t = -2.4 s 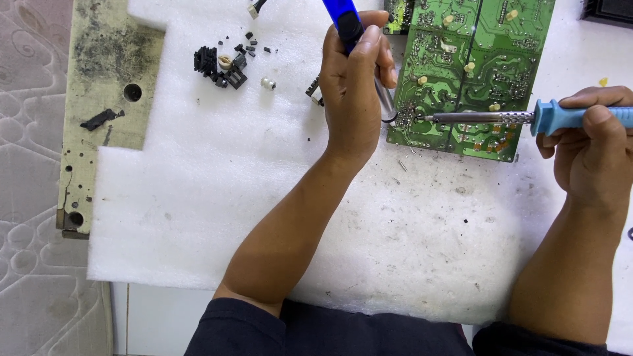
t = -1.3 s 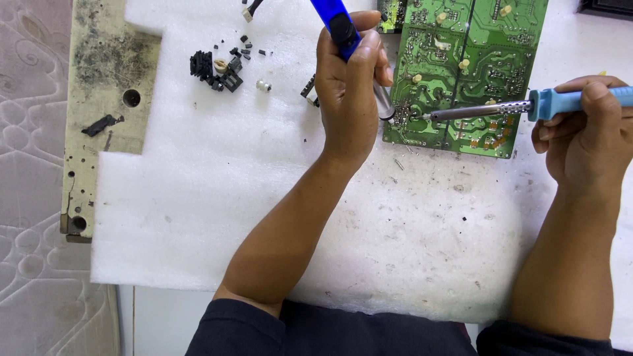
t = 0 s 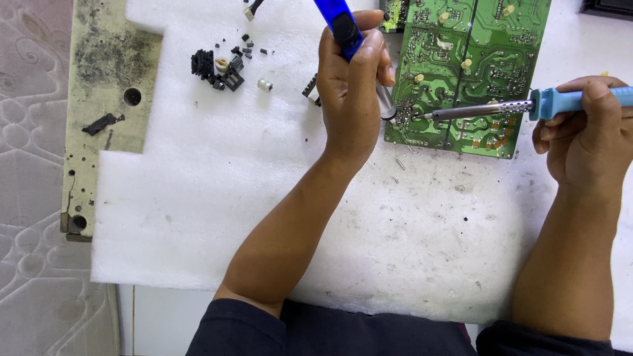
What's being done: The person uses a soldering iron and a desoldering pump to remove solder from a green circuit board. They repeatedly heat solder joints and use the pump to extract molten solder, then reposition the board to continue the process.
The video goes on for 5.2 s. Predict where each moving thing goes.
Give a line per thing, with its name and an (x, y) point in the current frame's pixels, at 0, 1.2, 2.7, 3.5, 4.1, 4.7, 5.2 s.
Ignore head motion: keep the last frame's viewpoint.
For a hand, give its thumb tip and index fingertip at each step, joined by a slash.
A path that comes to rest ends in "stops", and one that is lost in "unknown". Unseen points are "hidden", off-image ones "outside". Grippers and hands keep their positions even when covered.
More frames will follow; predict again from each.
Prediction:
blue and silver desoldering pump: (354, 53) (361, 53) (372, 55) (366, 54) (457, 80) (332, 63) (316, 56)
soldering iron with light blue handle: (541, 104) (539, 117) (536, 123) (536, 122) (609, 87) (551, 105) (548, 104)
left hand: (375, 42)/(379, 25) (382, 47)/(387, 25) (390, 50)/(391, 25) (381, 47)/(385, 16) (471, 104)/(468, 80) (311, 15)/(354, 7) (292, 25)/outside
right hand: (589, 85)/(562, 94) (582, 102)/(565, 107) (576, 111)/(561, 112) (577, 111)/(562, 112) outside (600, 85)/(577, 97) (597, 84)/(573, 97)

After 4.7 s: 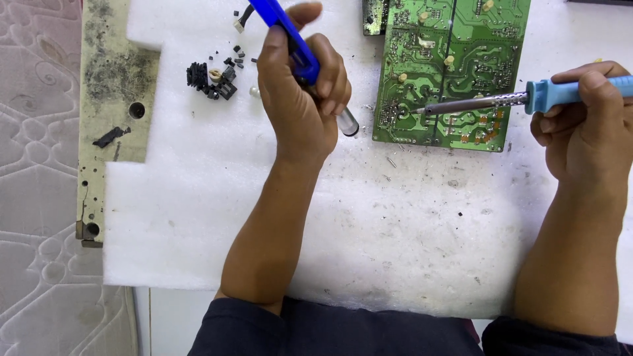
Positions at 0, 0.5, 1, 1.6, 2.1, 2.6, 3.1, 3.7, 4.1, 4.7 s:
blue and silver desoldering pump: (307, 69) (298, 63) (323, 54) (328, 56) (344, 51) (339, 55) (343, 57) (349, 60) stops
soldering iron with light blue handle: (537, 97) (534, 97) (525, 97) (525, 99) (524, 112) (522, 116) (519, 120) stops
left hand: (282, 26)/(322, 16) (272, 36)/(294, 7) (329, 41)/(336, 20) (340, 47)/(341, 20) (361, 45)/(347, 7) (354, 52)/(343, 15) (361, 55)/(346, 16) (366, 57)/(351, 18) stops
right hand: (583, 75)/(562, 88) (580, 74)/(557, 89) (567, 73)/(548, 89) (568, 78)/(545, 91) (563, 97)/(549, 103) (560, 103)/(547, 106) (558, 111)/(546, 109) (558, 118)/(546, 113) stops

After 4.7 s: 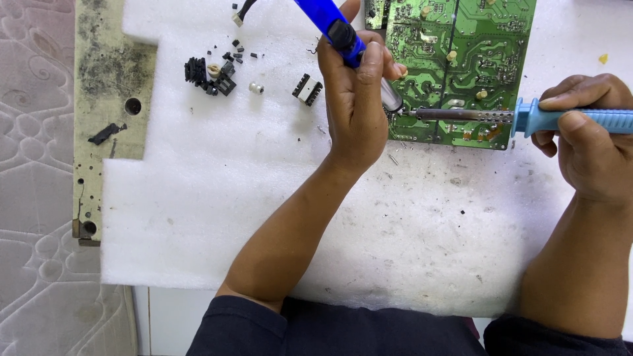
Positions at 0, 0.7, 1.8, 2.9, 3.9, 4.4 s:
blue and silver desoldering pump: (353, 55) (358, 55) (290, 54) (329, 50) (343, 49) (333, 48)
soldering iron with light blue handle: (524, 118) (526, 116) (548, 95) (532, 107) (525, 117) (525, 121)
left hand: (371, 53)/(357, 11) (376, 55)/(363, 12) (270, 25)/(300, 6) (349, 41)/(347, 21) (360, 39)/(352, 13) (347, 41)/(342, 12)
right hand: (564, 113)/(551, 107) (565, 108)/(552, 103) (608, 72)/(571, 82) (580, 80)/(564, 100) (559, 99)/(564, 110) (552, 114)/(558, 111)

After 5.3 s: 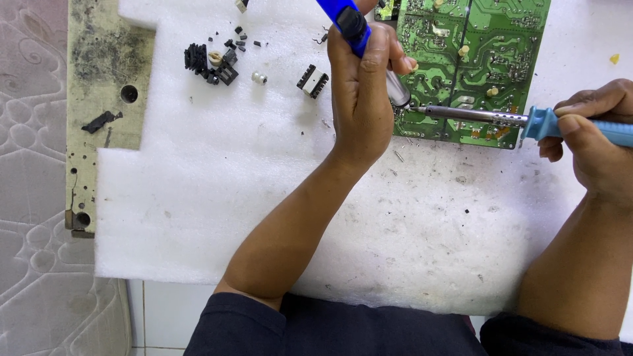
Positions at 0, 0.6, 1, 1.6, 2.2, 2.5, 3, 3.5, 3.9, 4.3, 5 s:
blue and silver desoldering pump: (362, 44) (366, 45) (464, 78) (322, 52) (313, 42) (335, 41) (341, 44) (341, 44) (341, 44) (354, 40) (354, 41)
soldering iron with light blue handle: (536, 124) (535, 124) (618, 95) (559, 99) (548, 98) (545, 98) (544, 98) (543, 98) (543, 99) (539, 111) (532, 120)
left hand: (379, 40)/(378, 1) (385, 43)/(386, 10) (478, 95)/(479, 49) (300, 11)/(342, 11) (289, 13)/(325, 3) (337, 22)/(352, 10) (346, 26)/(361, 9) (350, 29)/(363, 10) (352, 30)/(364, 12) (374, 32)/(374, 3) (370, 35)/(378, 25)
right hand: (563, 122)/(568, 113) (560, 124)/(564, 113) outside/(629, 118) (613, 74)/(584, 88) (602, 70)/(576, 86) (597, 70)/(571, 85) (595, 69)/(572, 86) (593, 70)/(571, 86) (591, 69)/(570, 87) (580, 91)/(575, 100) (569, 102)/(575, 108)

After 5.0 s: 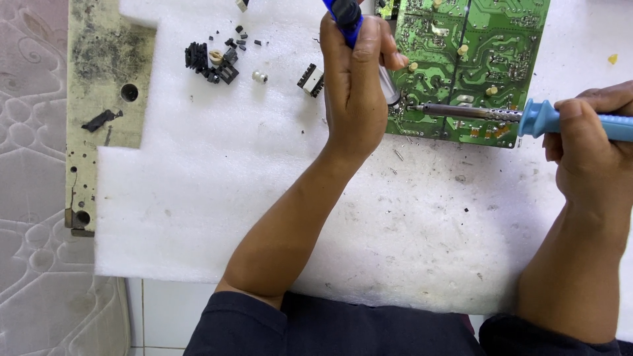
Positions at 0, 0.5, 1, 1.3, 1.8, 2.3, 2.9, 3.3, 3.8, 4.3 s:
blue and silver desoldering pump: (355, 38) (358, 40) (371, 44) (387, 47) (337, 63) (324, 59) (306, 47) (340, 41) (378, 49) (381, 50)
soldering iron with light blue handle: (531, 118) (534, 108) (533, 113) (564, 98) (551, 96) (542, 97) stops
left hand: (371, 32)/(380, 22) (375, 33)/outside (391, 40)/(390, 0) (409, 51)/(408, 4) (275, 46)/(366, 103) (288, 9)/(345, 85) (285, 19)/(305, 15) (359, 31)/(366, 16) (412, 51)/(405, 15) (421, 56)/(406, 19)
right hand: (568, 99)/(574, 106) (564, 85)/(575, 96) (565, 99)/(569, 101) (612, 73)/(603, 93) (607, 64)/(585, 89) (595, 68)/(577, 90) (596, 66)/(572, 88) (594, 67)/(574, 89) (592, 71)/(577, 91) (580, 76)/(573, 95)

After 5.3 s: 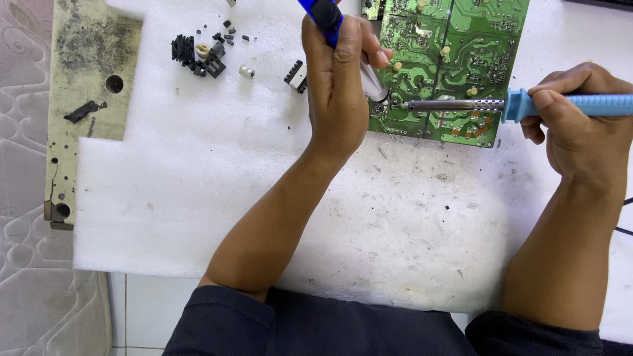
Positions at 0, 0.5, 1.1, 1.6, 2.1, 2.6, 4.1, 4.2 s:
blue and silver desoldering pump: (335, 38) (344, 40) (377, 40) (301, 56) (300, 44) (319, 40) (336, 33) (337, 34)
soldering iron with light blue handle: (515, 105) (514, 107) (574, 96) (538, 101) (525, 99) (518, 98) (529, 50) (530, 45)
left hand: (350, 32)/(361, 27) (359, 35)/(361, 5) (399, 50)/(400, 10) (267, 20)/(325, 82) (288, 13)/(306, 34) (306, 15)/(327, 2) (356, 27)/(353, 2) (357, 28)/(353, 1)
right hand: (537, 91)/(542, 98) (534, 95)/(539, 101) (612, 85)/(602, 93) (587, 74)/(571, 95) (575, 70)/(556, 92) (566, 67)/(547, 90) (542, 22)/(543, 22) (541, 23)/(541, 19)

